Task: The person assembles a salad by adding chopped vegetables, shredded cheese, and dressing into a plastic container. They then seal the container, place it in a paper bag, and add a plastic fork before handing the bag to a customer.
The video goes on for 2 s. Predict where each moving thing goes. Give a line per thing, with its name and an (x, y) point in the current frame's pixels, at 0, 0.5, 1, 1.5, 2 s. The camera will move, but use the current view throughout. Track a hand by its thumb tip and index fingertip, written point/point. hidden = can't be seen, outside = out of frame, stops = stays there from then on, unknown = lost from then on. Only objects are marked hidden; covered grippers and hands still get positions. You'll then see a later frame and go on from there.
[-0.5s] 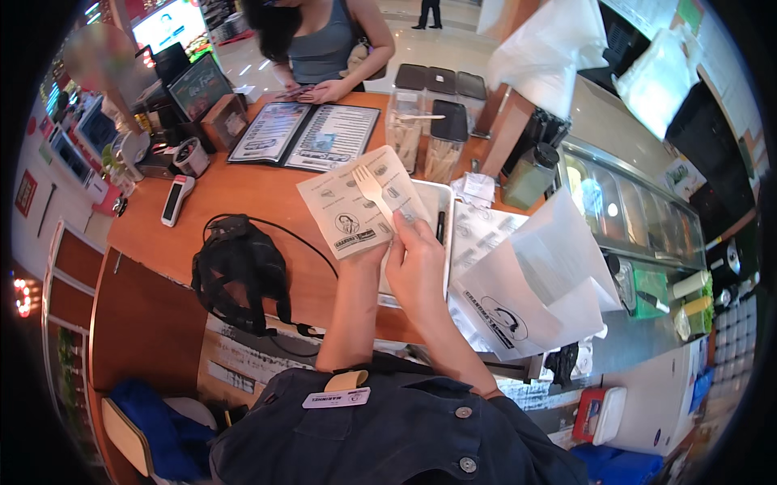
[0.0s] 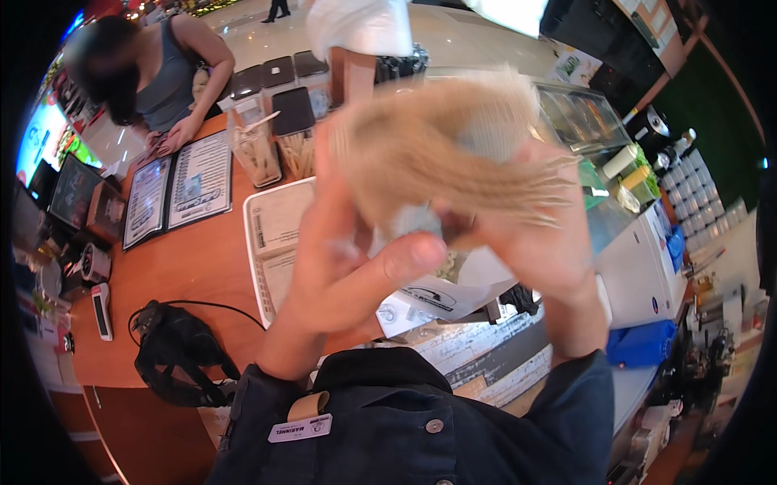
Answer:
plastic fork: (480, 184) (449, 203) (431, 213) hidden hidden
brown printed napkin: (431, 139) (432, 191) (433, 217) hidden hidden
white paper bag with logo: (455, 281) (463, 245) (447, 240) (458, 232) (457, 237)
left hand: (406, 242)/(378, 145) (396, 253)/(383, 261) (360, 295)/(351, 221) (394, 280)/(393, 272) (395, 271)/(409, 233)
right hand: (440, 219)/(442, 149) (454, 228)/(451, 228) (517, 236)/(508, 205) (462, 289)/(466, 282) (494, 278)/(497, 226)

